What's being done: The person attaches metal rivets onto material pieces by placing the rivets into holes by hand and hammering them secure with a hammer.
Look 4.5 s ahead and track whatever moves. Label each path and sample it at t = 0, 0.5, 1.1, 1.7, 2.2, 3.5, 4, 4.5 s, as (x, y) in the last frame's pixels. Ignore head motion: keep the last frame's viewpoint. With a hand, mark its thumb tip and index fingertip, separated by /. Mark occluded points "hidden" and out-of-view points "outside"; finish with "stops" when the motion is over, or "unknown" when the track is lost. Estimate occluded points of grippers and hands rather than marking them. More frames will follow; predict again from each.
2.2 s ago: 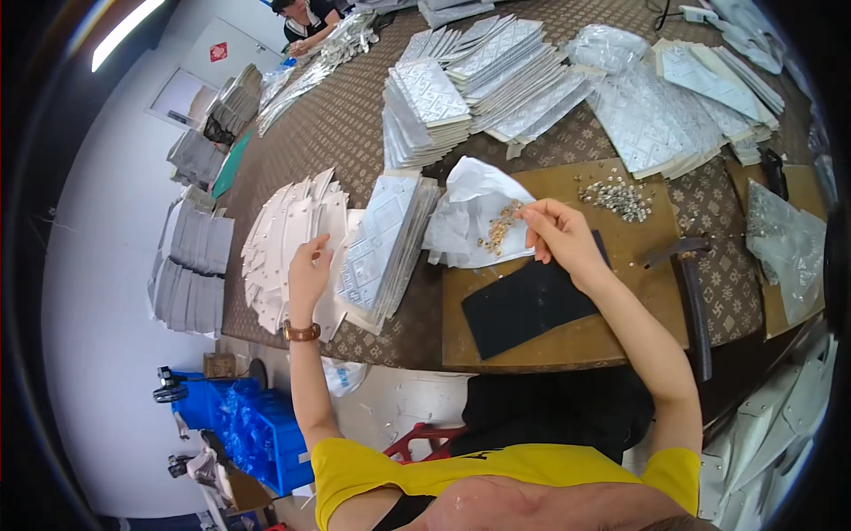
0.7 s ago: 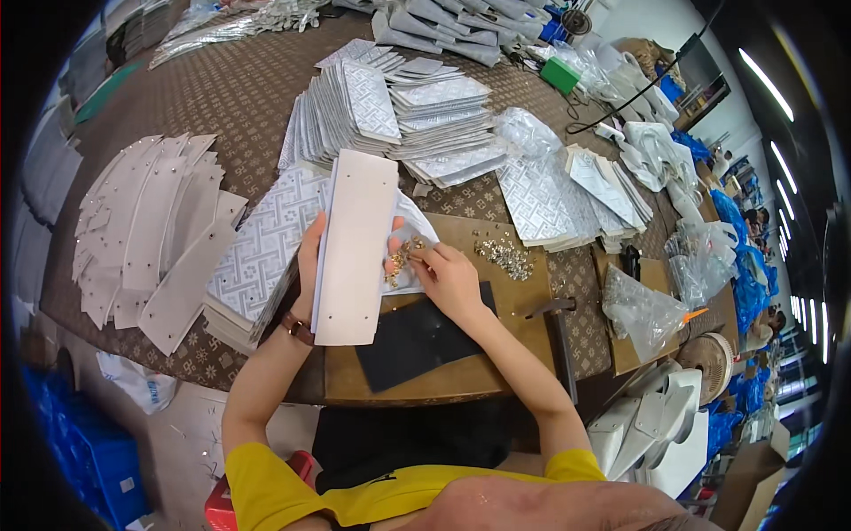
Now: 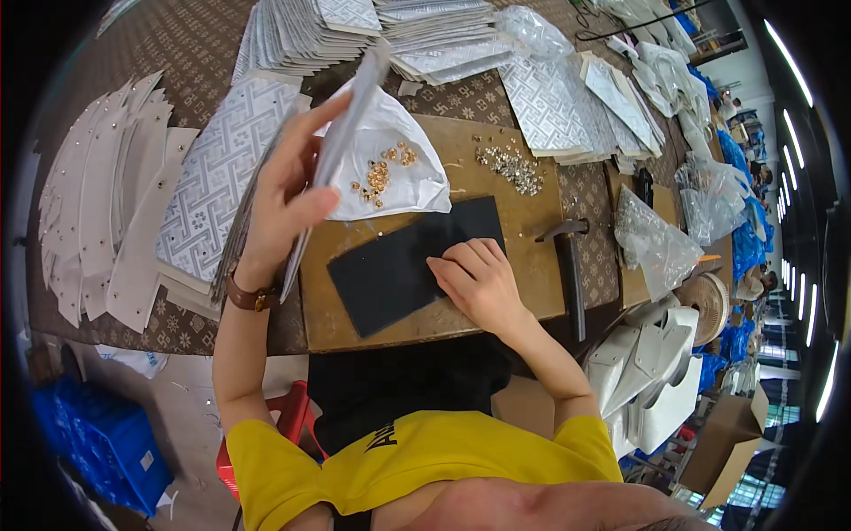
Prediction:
patterned silver and cream panel: (332, 166) (359, 275) (350, 275) (350, 276) (350, 278) (352, 280) (352, 278) (364, 276)
dark-handled hammer: (570, 265) (570, 265) (570, 265) (570, 265) (570, 265) (570, 265) (607, 280) (567, 254)
silver rivet back: hidden hidden hidden hidden (512, 188) (428, 267) (428, 267) (436, 256)
left hand: (311, 175)/(332, 100) (368, 319)/(426, 279) (363, 316)/(418, 276) (364, 315)/(420, 280) (364, 317)/(419, 280) (366, 315)/(418, 281) (366, 318)/(415, 291) (377, 321)/(419, 276)
right hand: (437, 271)/(436, 264) (514, 186)/(518, 179) (511, 186)/(515, 182) (516, 188)/(521, 185) (513, 192)/(518, 189) (484, 275)/(485, 265) (564, 289)/(570, 283) (554, 277)/(559, 266)

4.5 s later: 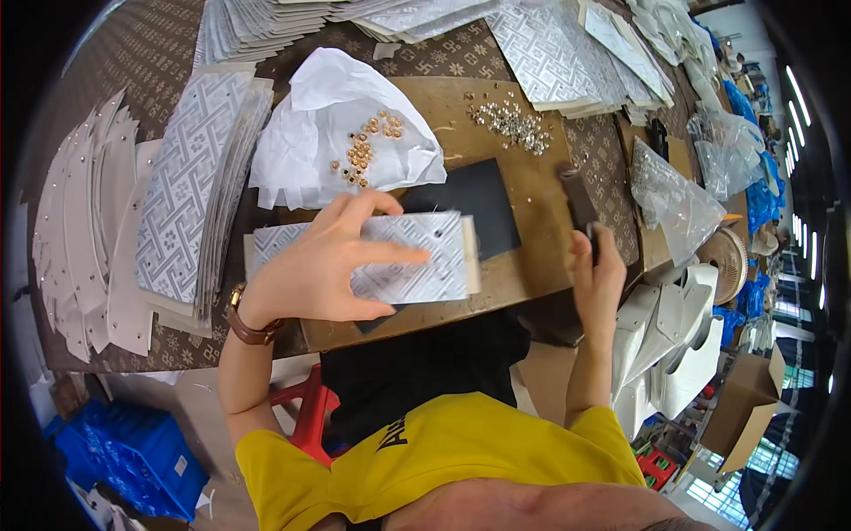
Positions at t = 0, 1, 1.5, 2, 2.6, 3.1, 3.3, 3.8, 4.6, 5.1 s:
patterned silver and cream panel: (363, 260) (351, 166) (370, 233) (362, 233) (358, 232) (362, 229) (363, 225) (362, 229) (366, 226) (334, 177)
dark-handled hammer: (585, 219) (592, 227) (592, 227) (592, 227) (592, 227) (592, 227) (592, 227) (586, 226) (574, 236) (602, 239)
silver rivet back: (437, 234) (437, 208) (437, 194) (433, 193) (433, 193) (433, 193) (433, 193) (433, 193) (433, 193) hidden
silver rivet back: hidden hidden hidden (532, 148) (440, 235) (445, 233) (445, 233) (445, 233) (445, 233) hidden
left hand: (379, 313)/(421, 259) (354, 211)/(353, 126) (390, 278)/(415, 251) (381, 281)/(408, 251) (382, 280)/(408, 253) (381, 273)/(427, 237) (385, 271)/(429, 242) (382, 268)/(422, 244) (379, 262)/(417, 232) (279, 212)/(315, 153)
right hand: (572, 244)/(577, 232) (447, 241)/(444, 232) (530, 155)/(530, 145) (534, 151)/(536, 145) (441, 244)/(443, 231) (489, 215)/(499, 203) (565, 212)/(574, 209) (579, 234)/(589, 231) (550, 255)/(572, 222) (460, 240)/(468, 225)

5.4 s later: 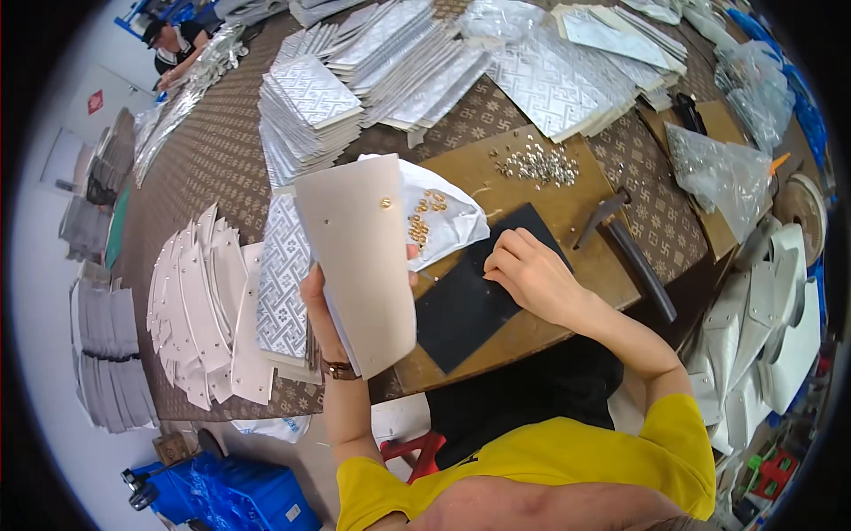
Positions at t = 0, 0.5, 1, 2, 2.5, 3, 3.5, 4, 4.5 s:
patterned silver and cream panel: (362, 263) (389, 275) (408, 211) (416, 213) (416, 219) (406, 215) (419, 206) (407, 208) (418, 174)
gold rivet stud: (459, 265) (361, 227) (421, 139) (408, 152) (404, 162) (393, 169) (405, 164) (417, 159) (441, 170)
left hand: (303, 263)/(374, 223) (336, 267)/(393, 227) (397, 183)/(381, 126) (395, 178)/(393, 147) (391, 173)/(390, 150) (393, 167)/(388, 144) (400, 184)/(390, 152) (407, 193)/(394, 163) (426, 202)/(409, 178)
right hand: (490, 274)/(491, 267) (380, 236)/(369, 222) (425, 163)/(427, 136) (425, 172)/(424, 140) (423, 185)/(419, 158) (415, 184)/(407, 163) (408, 172)/(397, 147) (430, 166)/(426, 147) (455, 178)/(450, 159)

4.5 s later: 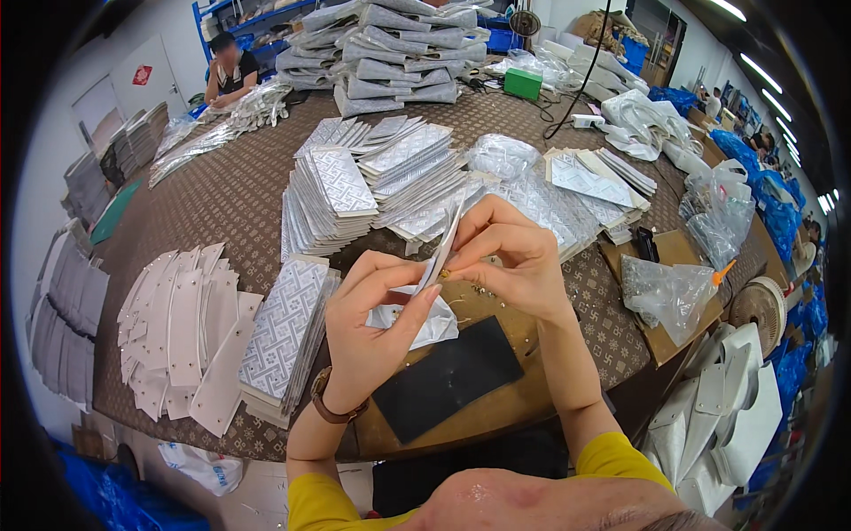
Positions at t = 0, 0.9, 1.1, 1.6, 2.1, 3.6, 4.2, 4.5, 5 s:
patterned silver and cream panel: (428, 272) (423, 300) (418, 303) (415, 342) (396, 360) (395, 363) (391, 337) (404, 347) (411, 347)
gold rivet stud: hidden hidden hidden hidden hidden hidden (425, 294) (434, 302) (450, 316)
gold rivet stud: (444, 272) (419, 294) (415, 299) hidden hidden hidden (375, 290) (404, 303) (407, 304)
silver rivet back: hidden hidden hidden hidden (435, 343) (349, 358) stops
left hand: (428, 292)/(422, 273) (404, 300)/(399, 288) (404, 303)/(400, 291) (418, 356)/(422, 351) (423, 394)/(435, 377) (416, 393)/(428, 365) (357, 324)/(411, 311) (374, 322)/(415, 326) (384, 317)/(437, 330)
right hand: (451, 280)/(452, 266) (432, 296)/(440, 239) (428, 309)/(433, 267) (470, 339)/(478, 304) (561, 367)/(570, 351) (560, 374)/(557, 345) (479, 339)/(479, 321) (414, 313)/(412, 298) (439, 288)/(445, 266)

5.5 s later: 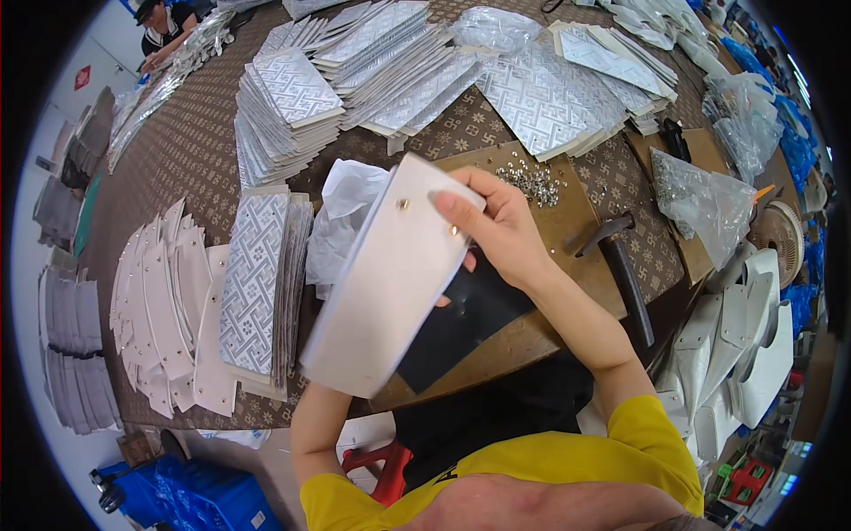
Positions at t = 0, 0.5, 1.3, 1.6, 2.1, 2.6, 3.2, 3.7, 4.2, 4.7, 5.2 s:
patterned silver and cream panel: (392, 276) (252, 269) (368, 233) (420, 292) (405, 321) stops
dark-handled hammer: (621, 268) (621, 268) (621, 268) (621, 268) (621, 268) (621, 268) (621, 268) (621, 268) (621, 268) (625, 265) (512, 308)
gold rivet stud: (455, 231) (332, 321) hidden hidden hidden hidden hidden hidden hidden hidden hidden
gold rivet stud: (404, 204) (338, 272) hidden hidden hidden hidden hidden hidden hidden hidden hidden
silver rivet back: hidden hidden hidden hidden hidden hidden hidden (468, 285) (462, 302) stops
left hand: (330, 237)/(417, 222) (186, 312)/(229, 205) (343, 258)/(304, 187) (410, 301)/(413, 245) (424, 323)/(444, 295) (433, 330)/(456, 306) (439, 333)/(454, 308) (440, 335)/(454, 306) (444, 334)/(454, 305) (443, 331)/(436, 301) (442, 332)/(430, 296)
right hand: (430, 209)/(422, 207) (419, 225)/(419, 218) (481, 304)/(479, 300) (496, 291)/(499, 282) (486, 296)/(486, 286) (481, 293)/(483, 286) (517, 201)/(520, 198) (480, 288)/(480, 281) (493, 315)/(482, 314) (620, 257)/(633, 245) (547, 324)/(547, 293)

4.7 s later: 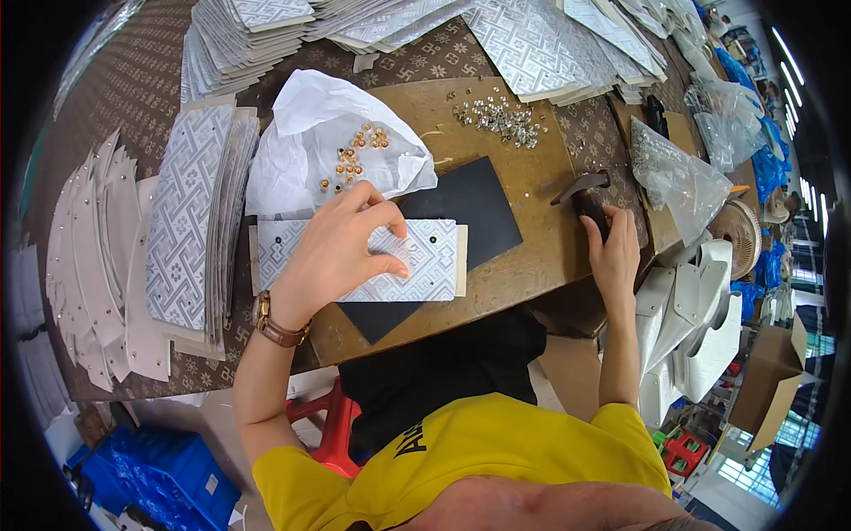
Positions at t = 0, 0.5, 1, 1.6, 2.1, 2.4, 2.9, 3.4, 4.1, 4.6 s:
dark-handled hammer: (596, 223) (487, 252) (597, 214) (576, 220) stops
silver rivet back: (432, 240) (432, 240) (432, 240) (436, 235) (449, 233) (449, 235) (449, 239) (448, 236) (432, 239) (433, 237)
left hand: (402, 274)/(396, 239) (400, 275)/(389, 234) (406, 273)/(401, 229) (406, 273)/(405, 227) (406, 274)/(409, 227) (404, 275)/(405, 228) (400, 275)/(404, 233) unknown
right hand: (591, 214)/(606, 204) (523, 273)/(524, 240) (591, 218)/(605, 201) (456, 249)/(450, 235) (462, 239)/(462, 229) unknown

